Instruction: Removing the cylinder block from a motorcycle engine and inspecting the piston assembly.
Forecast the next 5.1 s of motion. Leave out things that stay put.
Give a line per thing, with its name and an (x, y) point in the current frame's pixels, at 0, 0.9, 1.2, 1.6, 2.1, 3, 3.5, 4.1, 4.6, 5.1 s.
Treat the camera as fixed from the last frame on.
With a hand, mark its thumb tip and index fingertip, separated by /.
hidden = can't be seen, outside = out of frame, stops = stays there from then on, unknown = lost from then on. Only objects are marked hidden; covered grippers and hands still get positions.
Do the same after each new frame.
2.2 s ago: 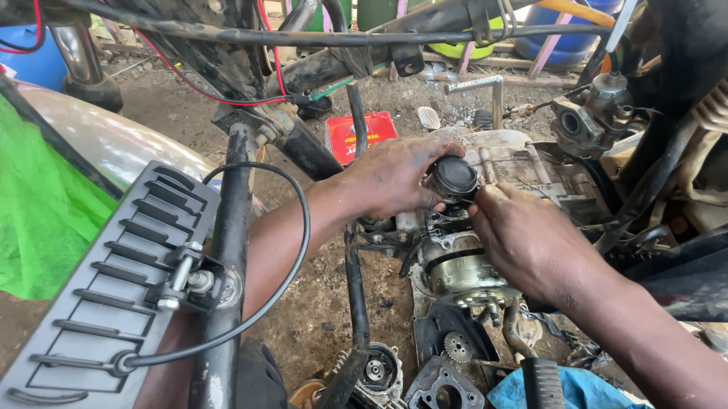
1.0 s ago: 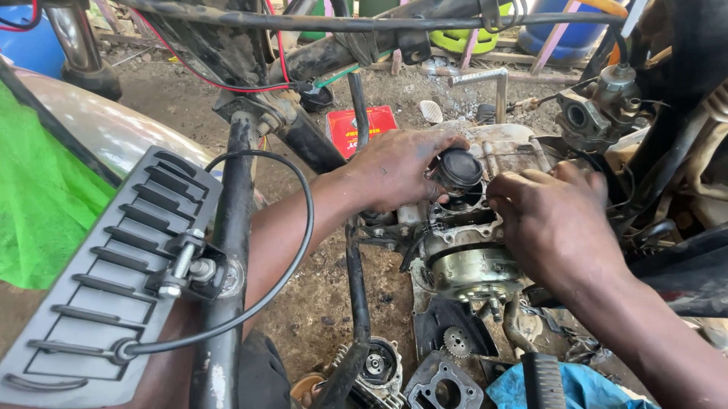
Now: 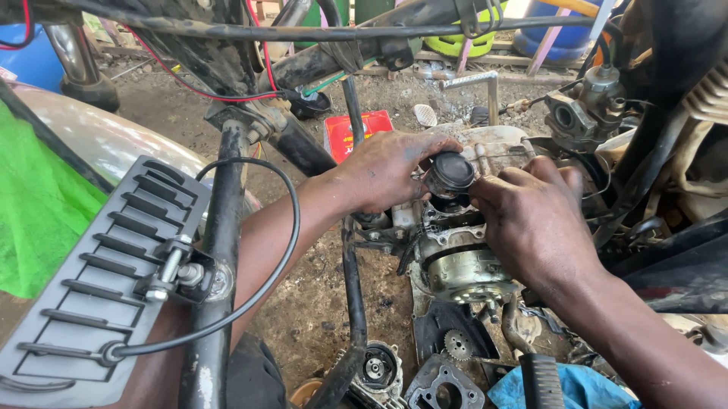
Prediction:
thin bent metal wire: (594, 187) (602, 171) (599, 166) (581, 160) hidden hidden hidden (597, 175) (601, 171) (603, 180)
right hand: (480, 202)/(473, 211) (496, 212)/(490, 220) (498, 218)/(490, 222) (494, 198)/(466, 212) (482, 195)/(475, 209) (471, 203)/(456, 205) (477, 211)/(464, 211) (503, 204)/(486, 221) (509, 204)/(502, 234) (479, 193)/(469, 211)

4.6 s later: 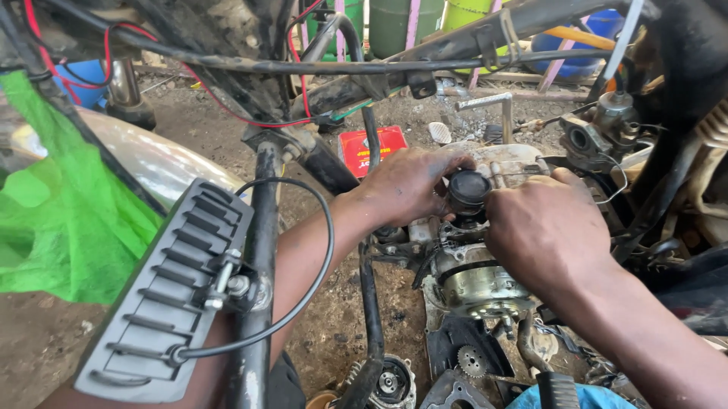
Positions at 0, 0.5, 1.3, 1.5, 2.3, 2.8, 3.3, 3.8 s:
thin bent metal wire: (614, 193) (616, 201) (618, 214) (619, 228) (613, 213) stops
right hand: (524, 223)/(517, 251) (494, 211)/(484, 228) (513, 223)/(519, 248) (509, 233)/(510, 247) (499, 211)/(512, 240) stops

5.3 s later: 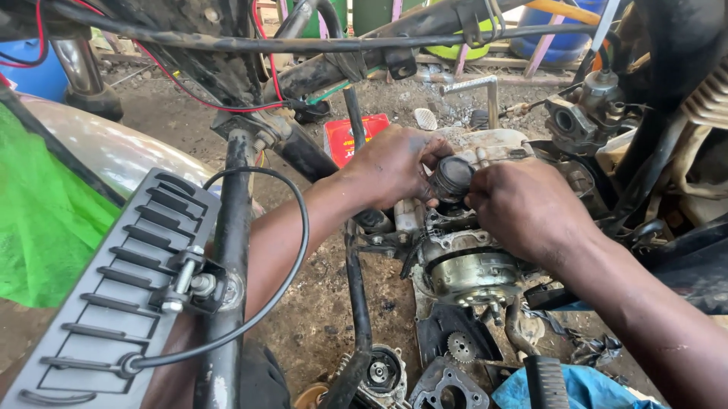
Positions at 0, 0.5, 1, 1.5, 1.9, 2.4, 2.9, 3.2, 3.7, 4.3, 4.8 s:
left hand: (435, 201)/(449, 160) (438, 204)/(454, 164) (433, 200)/(447, 165) (438, 205)/(453, 164) (436, 203)/(450, 160) (442, 212)/(444, 159) (447, 212)/(452, 161) (448, 213)/(450, 163) (447, 212)/(452, 161) (455, 207)/(449, 159) (454, 206)/(449, 162)
right hand: (480, 202)/(480, 217) (474, 204)/(470, 217) (481, 202)/(472, 220) (470, 206)/(465, 216) (491, 217)/(482, 228) (479, 217)/(493, 219) (499, 225)/(511, 239) (492, 217)/(508, 234) (482, 212)/(505, 231) (488, 211)/(495, 227) (489, 209)/(496, 229)

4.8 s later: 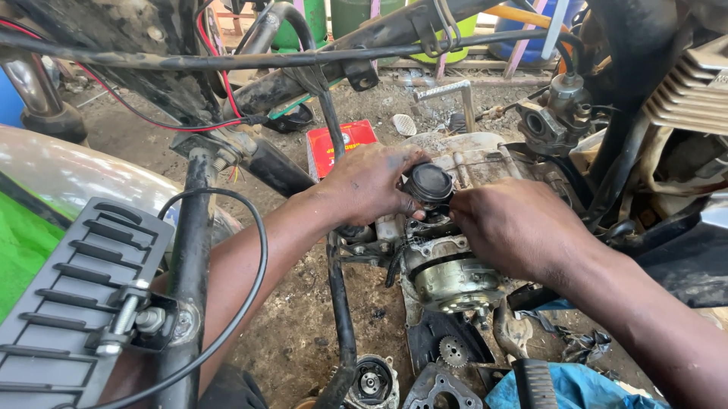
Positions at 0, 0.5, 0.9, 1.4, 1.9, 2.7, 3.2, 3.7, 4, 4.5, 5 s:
thin bent metal wire: hidden hidden (571, 198) (479, 235) (403, 266) (459, 214) (451, 212) (498, 248) (499, 247) (492, 256) hidden
left hand: (430, 213)/(423, 168) (427, 216)/(424, 167) (424, 220)/(425, 167) (424, 219)/(427, 164) (428, 212)/(431, 159) (438, 206)/(430, 164) (436, 212)/(430, 158) (434, 208)/(431, 158) (431, 212)/(436, 160) (433, 215)/(434, 162) (429, 215)/(430, 163)
right hand: (463, 215)/(472, 235) (448, 220)/(457, 235) (456, 206)/(477, 236) (472, 222)/(490, 235) (411, 272)/(398, 272) (464, 217)/(448, 220) (462, 221)/(454, 222) (458, 210)/(457, 214) (460, 216)/(463, 223) stops

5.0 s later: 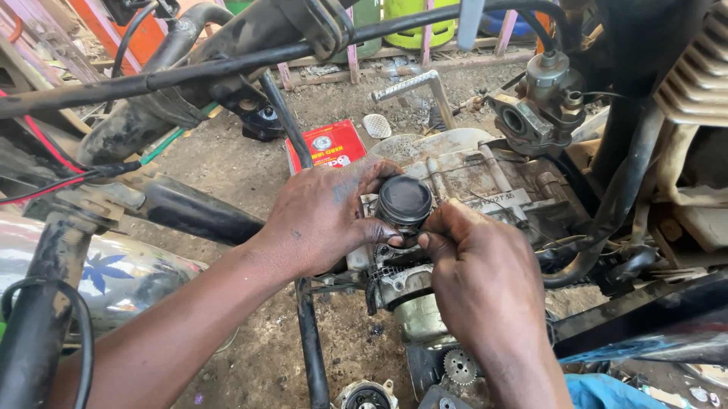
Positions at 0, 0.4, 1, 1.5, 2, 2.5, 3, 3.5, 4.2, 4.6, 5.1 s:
thin bent metal wire: hidden hidden hidden hidden hidden hidden hidden hidden (443, 289) (422, 317) (412, 316)
left hand: (399, 238)/(394, 175) (404, 241)/(393, 175) (398, 238)/(389, 176) (401, 238)/(390, 175) (400, 239)/(388, 175) (399, 238)/(388, 176) (398, 236)/(391, 176) (403, 245)/(401, 164) (402, 246)/(400, 178) (397, 236)/(406, 178) (392, 232)/(409, 176)
right hand: (428, 241)/(430, 252) (422, 234)/(435, 252) (428, 234)/(428, 251) (428, 233)/(431, 251) (427, 233)/(424, 252) (424, 231)/(432, 252) (422, 229)/(429, 251) (438, 234)/(427, 257) (435, 245)/(440, 248) (414, 260)/(400, 251) (403, 245)/(392, 245)

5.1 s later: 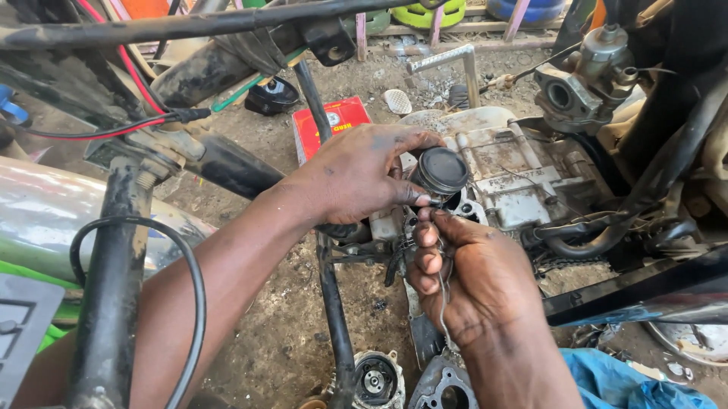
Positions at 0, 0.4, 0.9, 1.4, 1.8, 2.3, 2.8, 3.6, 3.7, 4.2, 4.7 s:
dark-topped engine piston: (439, 173) (439, 174) (434, 174) (428, 174) (426, 175) (423, 174) (427, 175) (429, 177) (429, 176) (421, 176) (422, 174)
thin bent metal wire: (441, 278) (405, 284) (413, 292) (410, 289) (416, 290) (412, 287) (430, 268) (442, 209) (441, 206) (431, 210) (431, 211)
left hand: (425, 198)/(443, 145) (423, 200)/(435, 144) (426, 214)/(420, 121) (442, 185)/(426, 171) (440, 185)/(430, 175) (437, 188)/(428, 169) (449, 184)/(424, 165) (457, 182)/(426, 160) (455, 183)/(426, 161) (454, 185)/(426, 162) (451, 178)/(423, 160)
right hand: (434, 212)/(424, 211) (424, 213)/(427, 218) (432, 207)/(438, 223) (414, 220)/(402, 219) (423, 211)/(410, 216) (411, 205)/(407, 211) (443, 215)/(434, 219) (444, 216)/(434, 228) (447, 218)/(435, 232) (437, 222)/(424, 237) (434, 224)/(428, 231)

